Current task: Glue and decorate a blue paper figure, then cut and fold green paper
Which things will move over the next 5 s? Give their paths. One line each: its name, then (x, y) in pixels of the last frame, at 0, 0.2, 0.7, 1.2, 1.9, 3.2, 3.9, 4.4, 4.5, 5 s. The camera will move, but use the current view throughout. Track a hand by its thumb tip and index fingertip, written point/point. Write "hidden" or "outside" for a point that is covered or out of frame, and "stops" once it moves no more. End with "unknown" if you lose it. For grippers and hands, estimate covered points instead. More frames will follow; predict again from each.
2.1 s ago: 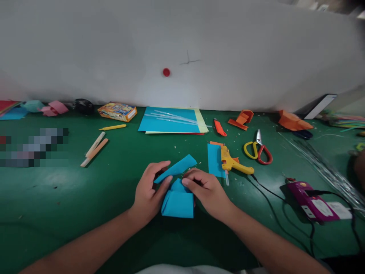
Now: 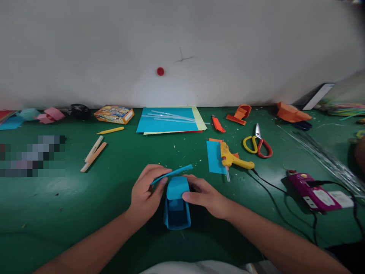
blue folded paper figure: (177, 203) (178, 206) (178, 206) (178, 208) (180, 210) stops
blue paper strip: (173, 173) (175, 179) (175, 181) (176, 181) (177, 182) (182, 182) stops
left hand: (164, 177)/(171, 172) (162, 182)/(173, 179) (161, 184)/(175, 181) (161, 186)/(176, 183) (161, 190)/(176, 183) (170, 190)/(177, 181) stops
right hand: (181, 196)/(177, 194) (181, 197)/(179, 200) (180, 196)/(179, 200) (181, 198)/(178, 194) (182, 201)/(175, 185) (181, 195)/(176, 187) (181, 195)/(176, 185) stops

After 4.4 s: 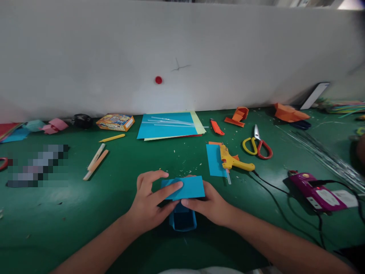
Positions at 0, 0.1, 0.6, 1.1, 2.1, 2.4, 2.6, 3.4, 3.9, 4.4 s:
blue folded paper figure: (183, 215) (183, 215) (183, 215) (184, 215) (192, 210) stops
left hand: (173, 193)/(179, 184) (173, 193)/(179, 184) (172, 195)/(178, 183) (173, 200)/(178, 185) (164, 197)/(177, 190) (166, 197)/(179, 191) (165, 197)/(180, 190) (172, 199)/(182, 193) (172, 196)/(184, 187) (174, 196)/(183, 184)
right hand: (182, 202)/(181, 190) (182, 202)/(182, 190) (183, 200)/(180, 190) (185, 197)/(178, 187) (186, 193)/(179, 189) stops

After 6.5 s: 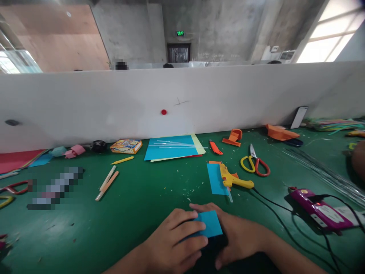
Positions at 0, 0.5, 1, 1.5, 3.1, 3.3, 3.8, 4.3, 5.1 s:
blue folded paper figure: (209, 244) (202, 210) (195, 184) (197, 179) (192, 194) (191, 192) (188, 190) (187, 201) (186, 202)
blue paper strip: (202, 225) (190, 200) (184, 181) (182, 184) hidden hidden (179, 198) (186, 217) (187, 218)
white marker pen: (108, 178) (108, 178) (108, 178) (108, 178) (108, 178) (108, 178) hidden hidden (116, 175)
left hand: (196, 251)/(205, 244) (188, 213)/(188, 198) (189, 211)/(180, 182) (185, 202)/(176, 176) (182, 204)/(183, 206) (179, 198)/(179, 201) (126, 164)/(126, 164) unknown
right hand: (217, 273)/(191, 209) (200, 211)/(199, 181) (187, 183)/(193, 165) (193, 177)/(196, 164) (193, 202)/(187, 186) (195, 209)/(185, 184) (194, 199)/(189, 179) (193, 210)/(185, 187) (198, 205)/(189, 178)

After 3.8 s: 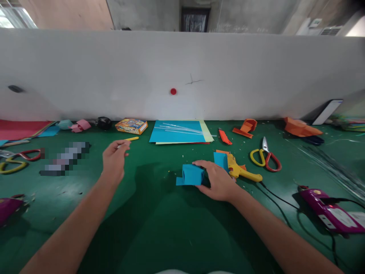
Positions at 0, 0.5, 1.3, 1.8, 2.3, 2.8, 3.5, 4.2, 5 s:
blue folded paper figure: (192, 175) (191, 185) stops
blue paper strip: (182, 181) (189, 200) (190, 201) stops
white marker pen: hidden hidden (119, 153) (152, 153) (179, 177) (172, 198) (213, 199) (207, 175) (200, 177)
right hand: (197, 184)/(194, 164) (196, 195)/(189, 172) (202, 191)/(194, 163) (205, 181)/(198, 163) (192, 191)/(186, 181) (193, 194)/(190, 176) (208, 200)/(201, 205) (197, 181)/(195, 181) (193, 183)/(195, 185)

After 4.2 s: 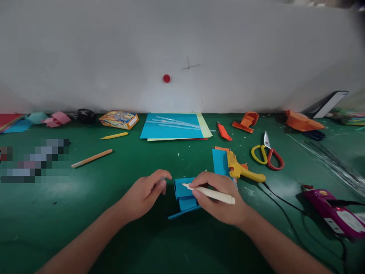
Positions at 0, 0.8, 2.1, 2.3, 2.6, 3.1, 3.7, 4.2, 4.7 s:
blue paper strip: (184, 212) (185, 220) (192, 219) (191, 219) (192, 219) (187, 223) (189, 223) stops
white marker pen: (210, 194) (203, 195) (215, 187) (217, 186) (219, 186) (208, 198) (211, 197) (213, 193) (214, 195)
left hand: (163, 180)/(169, 179) (179, 199)/(182, 179) stops
right hand: (194, 190)/(192, 191) (189, 191)/(192, 194) (198, 182)/(201, 186) (199, 182)/(204, 186) (200, 183)/(206, 187) (191, 196)/(194, 197) (194, 194)/(200, 197) (196, 190)/(200, 193) (197, 192)/(202, 196)

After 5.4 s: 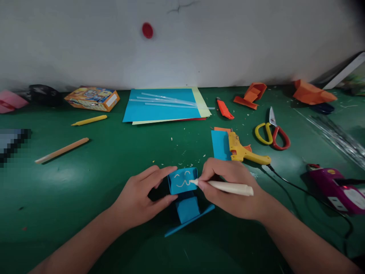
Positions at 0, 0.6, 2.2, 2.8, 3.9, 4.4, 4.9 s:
blue folded paper figure: (184, 191) (182, 191) (182, 191) (170, 200) (221, 147) (236, 123) (250, 98)
blue paper strip: (190, 221) (189, 222) (189, 222) (173, 217) (199, 156) (218, 128) (239, 98)
white marker pen: (223, 186) (227, 186) hidden (127, 148) stops
left hand: (172, 192)/(176, 169) (159, 187)/(161, 177) unknown
right hand: (200, 183)/(209, 188) (202, 185)/(207, 187) (202, 238)/(178, 162) (183, 215)/(159, 180) (220, 159)/(221, 135) (240, 132)/(234, 112) (252, 108)/(254, 91)

